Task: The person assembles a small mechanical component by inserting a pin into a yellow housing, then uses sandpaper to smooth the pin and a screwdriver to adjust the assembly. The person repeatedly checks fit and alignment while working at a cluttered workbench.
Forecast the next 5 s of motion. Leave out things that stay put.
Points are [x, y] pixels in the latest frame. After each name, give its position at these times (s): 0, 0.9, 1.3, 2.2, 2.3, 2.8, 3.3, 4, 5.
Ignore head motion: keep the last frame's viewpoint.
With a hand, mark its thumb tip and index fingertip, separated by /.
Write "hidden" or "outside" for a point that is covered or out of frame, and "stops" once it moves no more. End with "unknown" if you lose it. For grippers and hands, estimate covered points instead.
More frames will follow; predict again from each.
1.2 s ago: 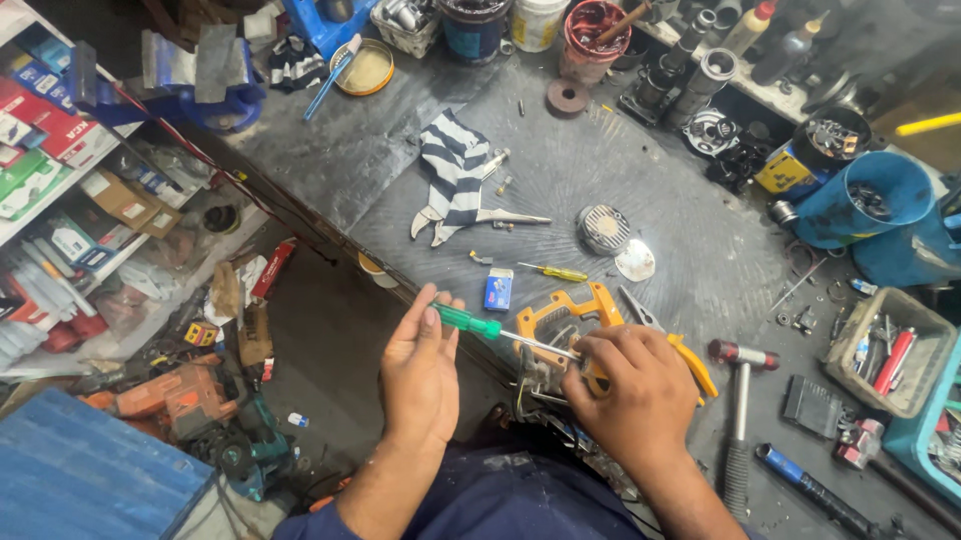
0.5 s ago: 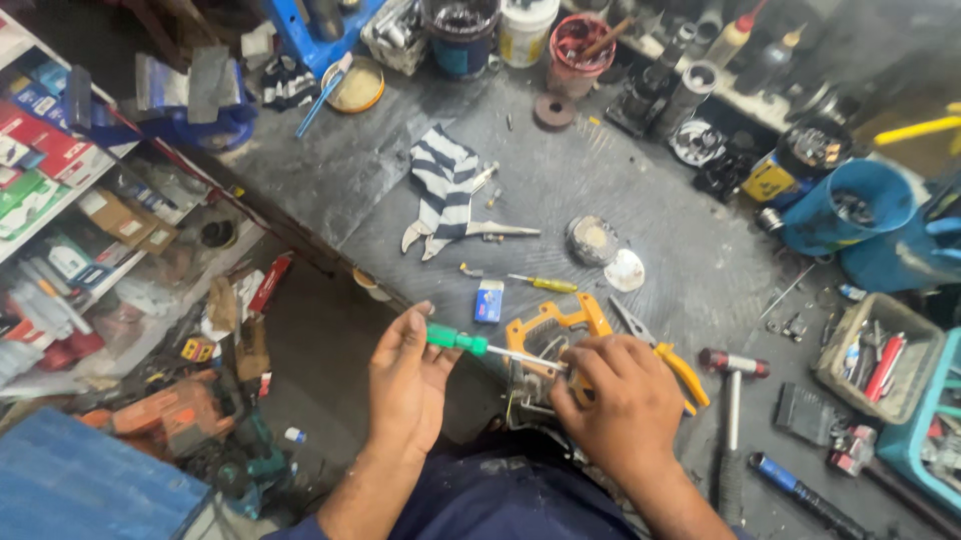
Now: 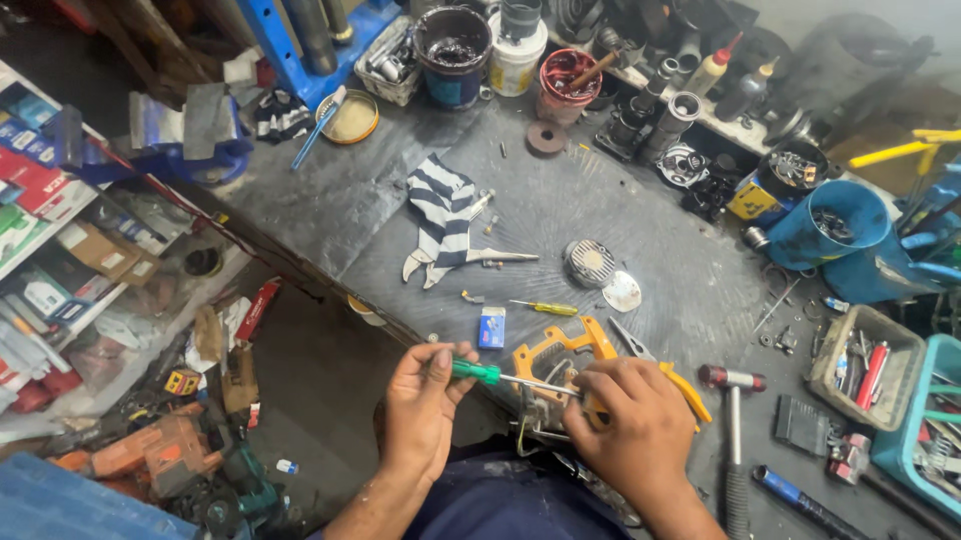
green-handled screwdriver: [495, 376] [411, 210] [396, 211] stops
yellow power tool housing: [565, 378] [581, 359] [600, 373] stops
small yellow tester screwdriver: [547, 307] [547, 307] [547, 307] [547, 307] [547, 307] [547, 307] [547, 307] [547, 307] [536, 394]
small carbon brush with spring: [471, 297] [471, 297] [499, 347] [568, 469] [561, 472] [588, 495] [685, 478] hidden hidden
left hand: [440, 352]/[451, 343] [413, 261]/[425, 244] [472, 310]/[471, 298] [550, 491]/[551, 473] [548, 497]/[546, 474] [580, 506]/[578, 477] [584, 384]/[585, 363] [516, 313]/[519, 292] [568, 393]/[570, 376]
right hand: [572, 397]/[581, 383] [601, 361]/[616, 356] [539, 435]/[548, 428] [559, 484]/[568, 471] [555, 487]/[560, 475] [589, 512]/[589, 497] [686, 479]/[698, 467] [709, 408]/[710, 388] [593, 408]/[624, 356]

